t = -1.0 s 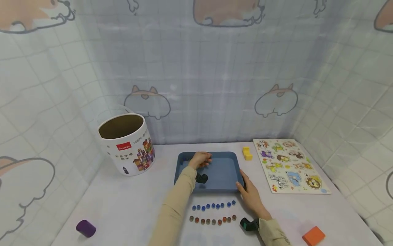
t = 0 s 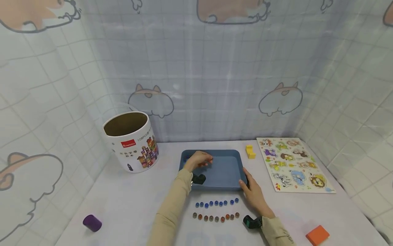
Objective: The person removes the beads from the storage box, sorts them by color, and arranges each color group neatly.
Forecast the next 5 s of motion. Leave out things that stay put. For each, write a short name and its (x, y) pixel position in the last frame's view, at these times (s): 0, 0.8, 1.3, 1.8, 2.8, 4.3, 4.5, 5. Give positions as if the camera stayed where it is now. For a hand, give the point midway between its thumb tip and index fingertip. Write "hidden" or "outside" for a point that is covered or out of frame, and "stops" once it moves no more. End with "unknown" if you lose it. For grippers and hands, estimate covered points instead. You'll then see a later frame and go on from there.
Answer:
reddish-brown glass bead: (210, 162) (193, 191) (188, 213) stops
reddish-brown glass bead: hidden hidden hidden hidden hidden (197, 164) (191, 174) (183, 207)
left hand: (208, 159) (190, 190) (185, 211) (186, 215) (191, 152) (193, 161) (188, 170) (179, 208)

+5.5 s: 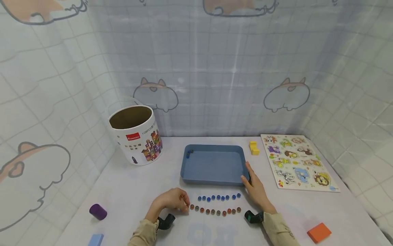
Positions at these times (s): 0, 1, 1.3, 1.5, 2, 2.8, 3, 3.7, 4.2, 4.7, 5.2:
reddish-brown glass bead: hidden hidden hidden hidden hidden hidden hidden (234, 163) (206, 170) (182, 206) (182, 207)
left hand: (183, 208) (199, 153) (197, 152) (197, 150) (206, 148) (230, 161) (236, 165) (232, 160) (203, 172) (176, 209) (194, 178)

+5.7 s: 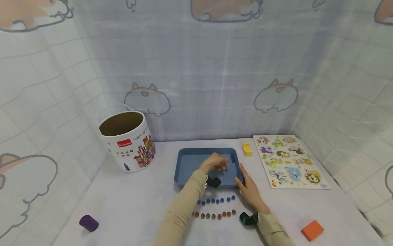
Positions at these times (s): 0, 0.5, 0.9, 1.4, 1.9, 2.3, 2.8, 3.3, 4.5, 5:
blue glass bead: hidden (235, 166) (230, 162) (203, 180) (189, 201) stops
reddish-brown glass bead: hidden hidden hidden (232, 158) (232, 158) (232, 158) (232, 158) (233, 160) (192, 166) (170, 200)
left hand: (222, 161) (230, 164) (226, 162) (199, 181) (184, 204) (193, 190) (218, 158) (229, 161) (187, 164) (166, 202)

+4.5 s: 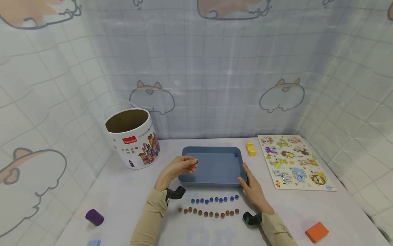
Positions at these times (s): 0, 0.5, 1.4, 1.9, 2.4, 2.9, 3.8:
reddish-brown glass bead: (196, 164) (174, 198) (175, 211) stops
blue glass bead: (236, 155) (236, 155) (236, 155) (236, 155) (237, 160) (236, 159) (195, 181)
left hand: (191, 163) (170, 199) (198, 168) (226, 154) (231, 158) (232, 160) (191, 178)

